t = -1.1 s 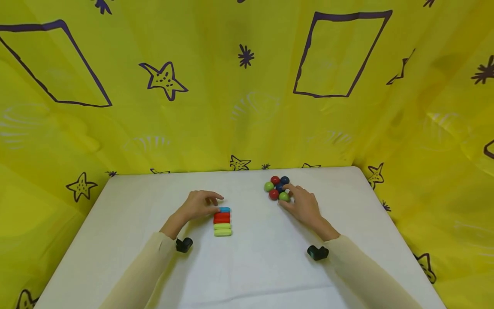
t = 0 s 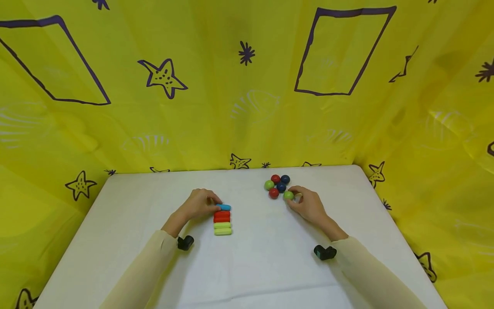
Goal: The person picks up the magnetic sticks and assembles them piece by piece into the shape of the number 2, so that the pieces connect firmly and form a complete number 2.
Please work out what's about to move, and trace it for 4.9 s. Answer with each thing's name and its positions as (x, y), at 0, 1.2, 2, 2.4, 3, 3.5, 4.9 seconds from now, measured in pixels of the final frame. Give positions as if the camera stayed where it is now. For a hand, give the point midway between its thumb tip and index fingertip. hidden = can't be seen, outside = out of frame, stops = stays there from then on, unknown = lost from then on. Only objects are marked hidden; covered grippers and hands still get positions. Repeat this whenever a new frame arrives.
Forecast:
light blue magnetic stick: (224, 207) (233, 202) (251, 205) (258, 206) (261, 205) (261, 206) (270, 207)
light green magnetic ball: (289, 196) (283, 203) (275, 207) (273, 206) (274, 205) (274, 206) (282, 206)
left hand: (224, 207) (235, 204) (253, 206) (260, 207) (263, 206) (263, 206) (271, 196)
right hand: (292, 197) (287, 205) (279, 208) (277, 208) (277, 206) (277, 206) (286, 207)

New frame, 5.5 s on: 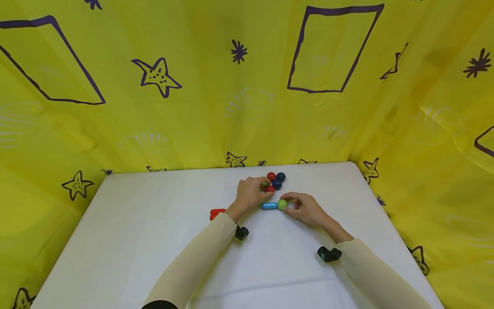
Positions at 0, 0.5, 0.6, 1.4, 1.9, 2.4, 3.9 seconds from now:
light blue magnetic stick: (269, 206) (270, 205) (270, 206) (269, 205) (269, 204) (267, 203) (242, 195)
light green magnetic ball: (282, 204) (282, 205) (282, 205) (281, 204) (281, 203) (279, 202) (254, 193)
red magnetic ball: (269, 190) (268, 190) (267, 190) (252, 193) (249, 200) (253, 202) (229, 195)
left hand: (276, 189) (274, 191) (274, 191) (257, 194) (253, 202) (258, 203) (233, 195)
right hand: (285, 206) (286, 206) (285, 206) (285, 205) (285, 205) (283, 204) (258, 194)

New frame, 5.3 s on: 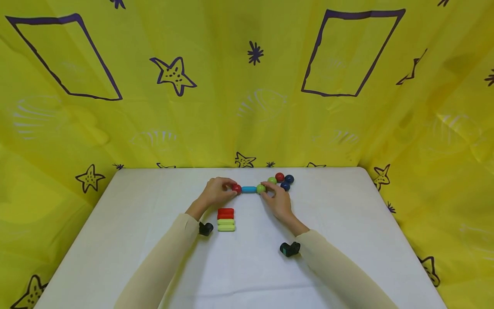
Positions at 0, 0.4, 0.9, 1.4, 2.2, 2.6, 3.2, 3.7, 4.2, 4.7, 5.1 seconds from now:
red magnetic stick: (226, 211) (226, 211) (226, 211) (226, 211) (226, 211) (226, 211) (226, 211) (226, 211) (232, 212) (238, 209) (249, 205)
right hand: (265, 188) (265, 188) (263, 188) (263, 188) (264, 188) (254, 195) (232, 209) (228, 210) (232, 213) (239, 211) (251, 206)

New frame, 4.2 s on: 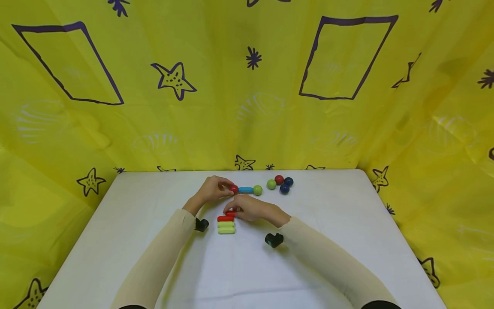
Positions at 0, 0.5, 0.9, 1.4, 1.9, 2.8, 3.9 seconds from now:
red magnetic stick: (232, 214) (238, 211) (248, 207) (264, 205) (263, 204) (261, 197) (260, 197)
right hand: (232, 216) (238, 213) (251, 208) (266, 204) (265, 202) (262, 196) (260, 196)

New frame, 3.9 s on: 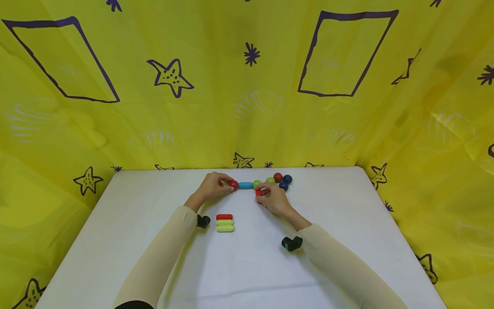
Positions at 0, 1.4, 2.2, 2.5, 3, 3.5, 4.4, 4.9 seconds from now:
dark blue magnetic ball: (287, 179) (287, 179) (287, 179) (287, 179) (287, 179) (288, 179) (294, 183) (292, 193)
right hand: (259, 194) (264, 196) (289, 185) (292, 181) (293, 178) (292, 180) (299, 184) (296, 194)

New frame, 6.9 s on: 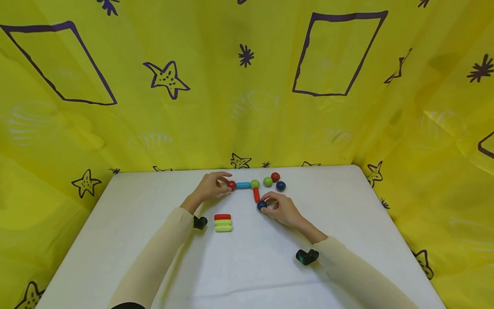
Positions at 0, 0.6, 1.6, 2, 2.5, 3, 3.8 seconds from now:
left hand: (235, 184) (247, 183) (262, 198) stops

